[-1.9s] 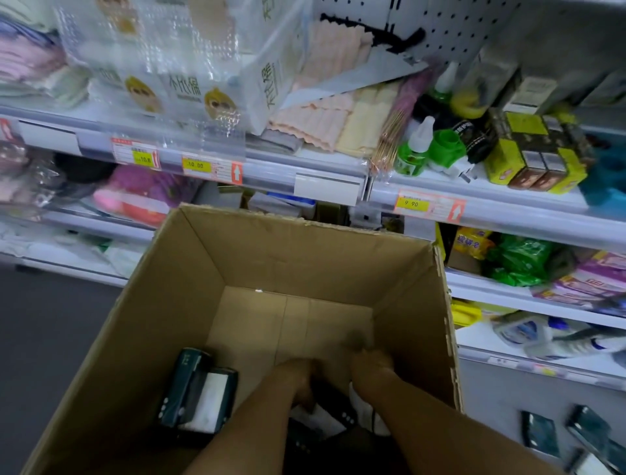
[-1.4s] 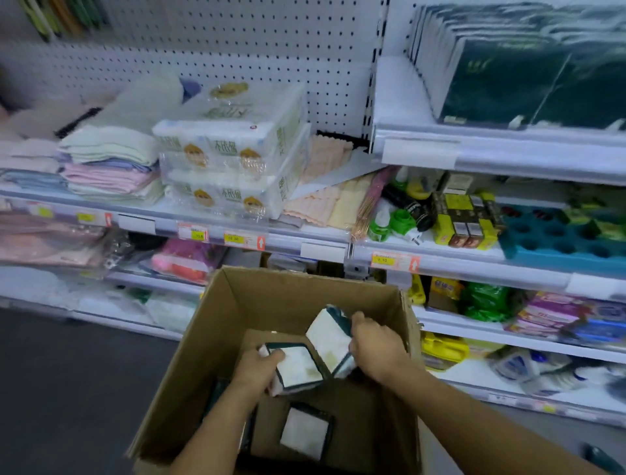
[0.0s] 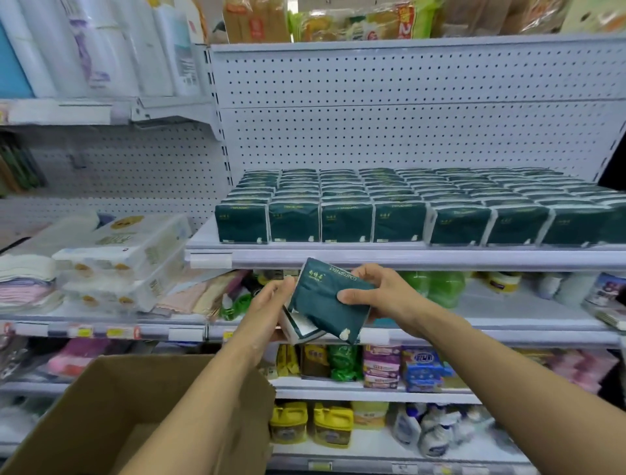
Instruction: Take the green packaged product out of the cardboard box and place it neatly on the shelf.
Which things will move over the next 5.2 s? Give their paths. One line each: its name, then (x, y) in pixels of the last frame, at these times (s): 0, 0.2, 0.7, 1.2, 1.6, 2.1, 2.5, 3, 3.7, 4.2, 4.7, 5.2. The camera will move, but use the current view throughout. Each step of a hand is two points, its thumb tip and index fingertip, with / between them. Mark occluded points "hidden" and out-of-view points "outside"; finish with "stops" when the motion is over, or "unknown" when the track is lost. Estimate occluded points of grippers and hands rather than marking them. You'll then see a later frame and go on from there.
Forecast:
dark green tissue pack: (331, 299) (317, 270) (284, 226) (281, 223) (281, 224) (290, 223) stops
dark green tissue pack: (298, 323) (280, 294) (237, 272) (241, 266) (243, 262) (238, 250) (228, 231) (222, 229) (232, 222) (237, 223) stops
left hand: (292, 278)/(303, 289) (272, 269)/(271, 270) (239, 256)/(243, 226) (240, 253)/(245, 223) (243, 248)/(247, 218) (232, 241)/(232, 215) (221, 253)/(216, 219) (215, 228)/(205, 215) (212, 188)/(221, 195) (227, 197)/(221, 188) (238, 204)/(228, 193) (198, 286)/(195, 257)
right hand: (337, 295)/(349, 287) (325, 265)/(327, 255) (289, 221)/(292, 202) (283, 236)/(288, 204) (281, 238)/(289, 203) (260, 215)/(265, 207) (245, 222)/(252, 222) (240, 223)/(246, 201) (241, 226)/(249, 207) (243, 225)/(249, 184) (276, 226)/(286, 195) (233, 269)/(241, 247)

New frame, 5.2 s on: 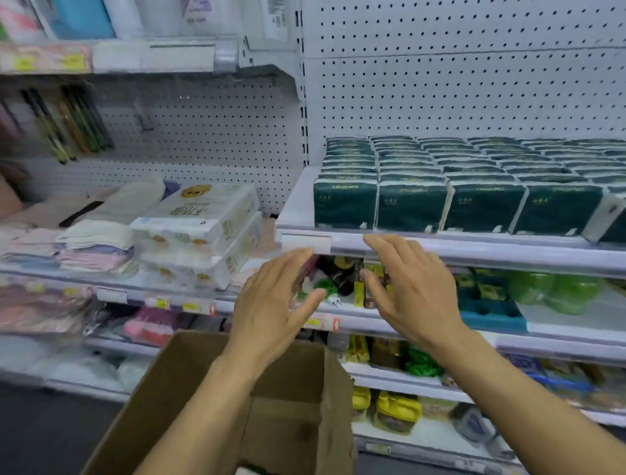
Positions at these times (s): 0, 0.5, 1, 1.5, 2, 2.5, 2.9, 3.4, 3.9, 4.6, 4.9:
dark green tissue pack: hidden outside outside outside (248, 422) (259, 361) (360, 359) (514, 246) (478, 211) (467, 213) (487, 209)
dark green tissue pack: hidden outside outside outside (205, 444) (208, 369) (317, 337) (450, 273) (449, 263) (449, 258) (483, 258)
left hand: (323, 288)/(311, 249) (221, 418)/(227, 388) (196, 468)/(203, 462) outside/(203, 453) (214, 432)/(220, 407) (244, 336)/(247, 347) (346, 330)/(341, 327) (435, 254)/(431, 236) (437, 245)/(425, 213) (434, 240)/(423, 216) (459, 245)/(448, 219)
right hand: (365, 268)/(368, 238) (254, 428)/(249, 393) outside/(254, 462) outside/(257, 474) (250, 422)/(266, 411) (287, 380)/(279, 352) (368, 340)/(388, 313) (533, 245)/(544, 233) (496, 206)/(509, 183) (468, 229)/(472, 185) (515, 214)/(500, 225)

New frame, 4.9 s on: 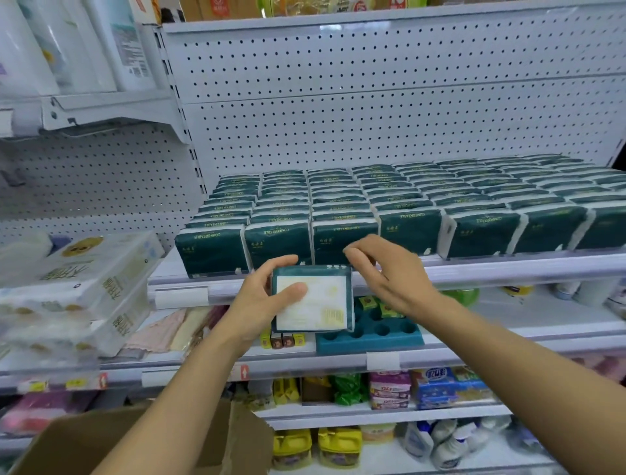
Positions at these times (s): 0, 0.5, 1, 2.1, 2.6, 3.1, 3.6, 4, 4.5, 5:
dark green tissue pack: (313, 299) (382, 266) (413, 298) (403, 240) (412, 241) stops
left hand: (306, 283)/(301, 257) (340, 251)/(355, 255) (384, 275)/(391, 258) (349, 252)/(348, 206) (303, 308)/(295, 267) outside/(99, 445) outside outside outside outside/(119, 447)
right hand: (349, 248)/(344, 258) (408, 293)/(402, 257) (396, 294)/(393, 265) (394, 248)/(392, 209) (333, 293)/(332, 262) outside/(133, 448) outside outside outside outside

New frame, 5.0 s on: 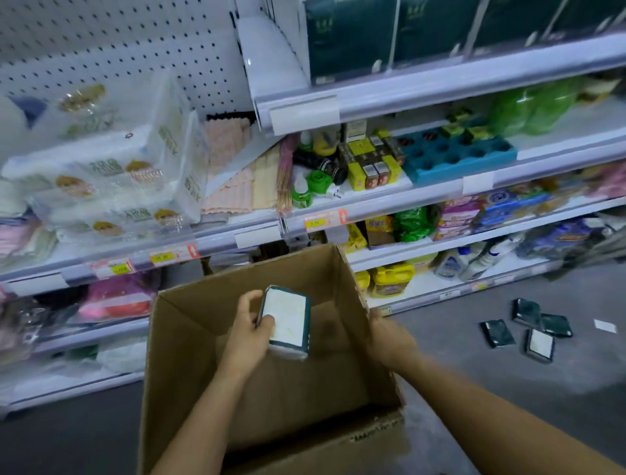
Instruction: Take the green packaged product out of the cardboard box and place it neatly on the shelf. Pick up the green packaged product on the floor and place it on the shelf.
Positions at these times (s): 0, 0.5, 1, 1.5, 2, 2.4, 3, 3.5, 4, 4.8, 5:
dark green tissue pack: (285, 321) (438, 286) outside outside outside outside outside stops
left hand: (268, 314)/(264, 291) (428, 272)/(431, 266) outside outside outside outside outside outside outside outside outside
right hand: (367, 334)/(372, 316) (473, 304)/(468, 239) outside outside outside outside outside outside outside outside outside

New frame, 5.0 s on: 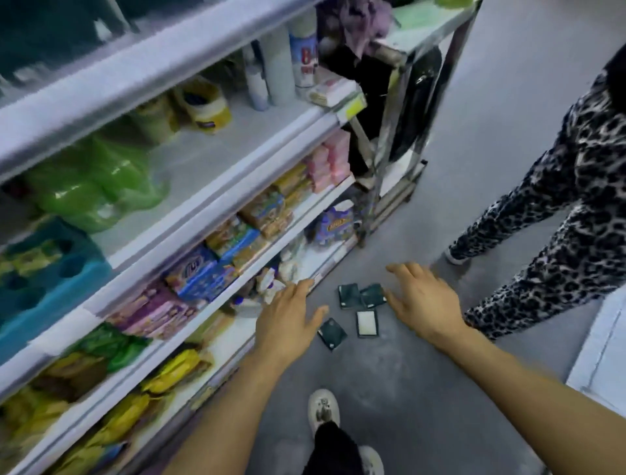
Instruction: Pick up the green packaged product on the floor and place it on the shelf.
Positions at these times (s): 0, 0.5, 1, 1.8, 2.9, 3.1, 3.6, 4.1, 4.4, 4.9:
dark green tissue pack: (332, 333) (332, 333) (332, 333) (335, 329) (208, 365) (112, 433) hidden hidden hidden hidden
dark green tissue pack: (367, 323) (367, 323) (367, 323) (362, 321) (258, 360) (196, 392) hidden hidden hidden outside
left hand: (325, 302)/(311, 276) (331, 317)/(323, 309) (334, 332)/(323, 326) (336, 328)/(324, 323) (232, 361)/(222, 354) (118, 415)/(134, 397) unknown
right hand: (386, 289)/(389, 266) (380, 311)/(387, 304) (368, 325)/(380, 322) (356, 323)/(368, 323) (264, 340)/(265, 348) (198, 389)/(204, 376) unknown

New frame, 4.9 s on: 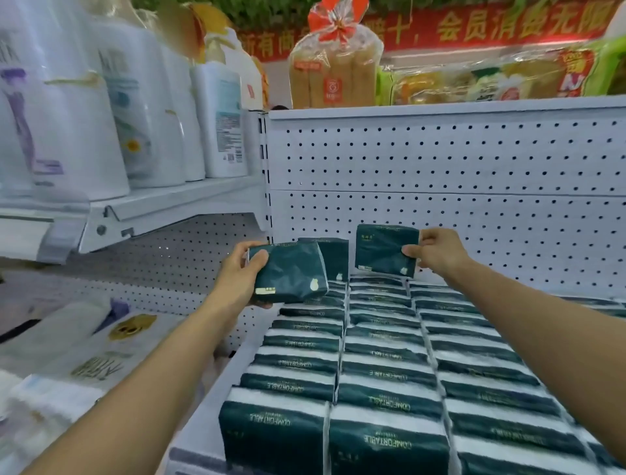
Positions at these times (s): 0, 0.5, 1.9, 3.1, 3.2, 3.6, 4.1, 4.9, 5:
dark green tissue pack: (288, 271) (281, 268) (308, 276) (314, 276) (314, 276) (314, 276) hidden hidden hidden
dark green tissue pack: (386, 250) (381, 262) (320, 246) (320, 246) (320, 246) (320, 246) hidden hidden hidden
left hand: (263, 250)/(267, 244) (256, 249)/(260, 244) (277, 248)/(283, 247) (288, 373)/(271, 302) outside/(276, 379) outside unknown
right hand: (406, 253)/(421, 249) (399, 262)/(409, 259) (329, 274)/(344, 281) (366, 381)/(382, 326) outside/(418, 422) unknown

